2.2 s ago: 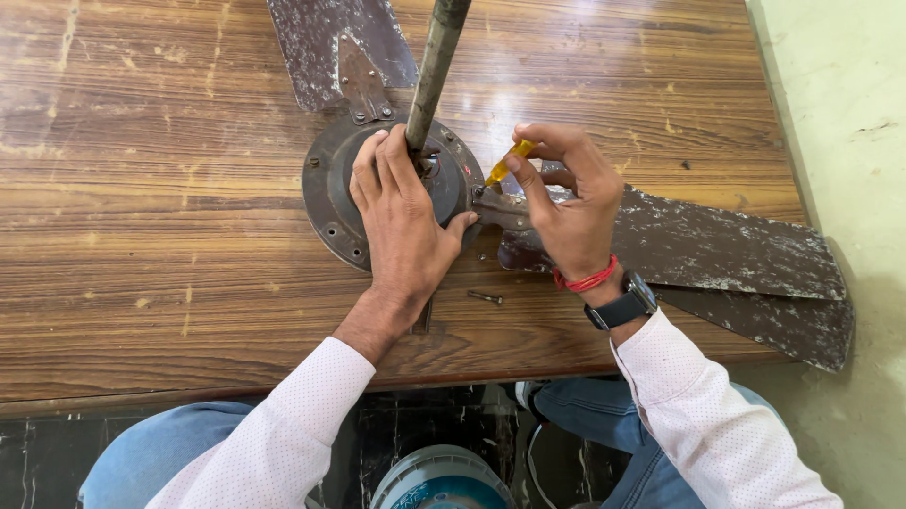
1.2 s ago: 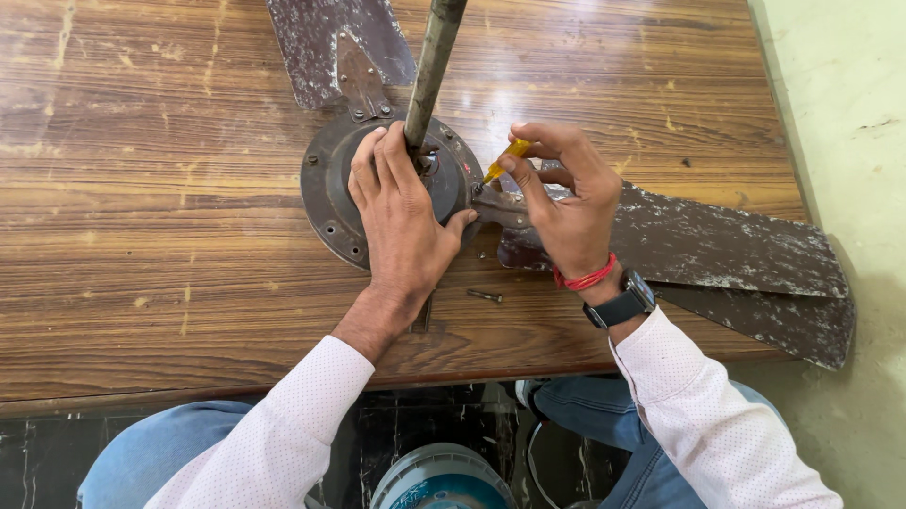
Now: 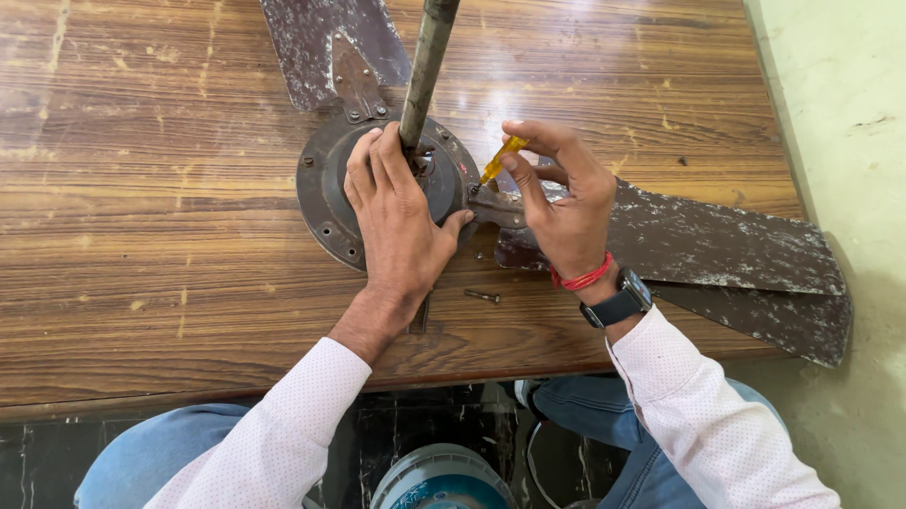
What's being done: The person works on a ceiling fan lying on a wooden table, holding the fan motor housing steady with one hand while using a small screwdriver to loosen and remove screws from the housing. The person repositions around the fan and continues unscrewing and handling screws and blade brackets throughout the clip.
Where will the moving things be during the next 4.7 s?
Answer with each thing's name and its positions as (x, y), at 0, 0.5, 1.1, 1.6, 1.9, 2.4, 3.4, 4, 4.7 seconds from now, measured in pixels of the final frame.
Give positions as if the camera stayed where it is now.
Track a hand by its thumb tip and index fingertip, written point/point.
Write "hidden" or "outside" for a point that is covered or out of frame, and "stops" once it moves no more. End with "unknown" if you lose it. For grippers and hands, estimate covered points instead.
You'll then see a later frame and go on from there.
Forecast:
right hand: (500, 158)/(512, 127) (500, 153)/(507, 121) (496, 156)/(505, 123) (496, 153)/(505, 123) (500, 153)/(508, 121) (500, 150)/(510, 124) (507, 145)/(514, 125) (511, 141)/(512, 128) (515, 138)/(516, 123)

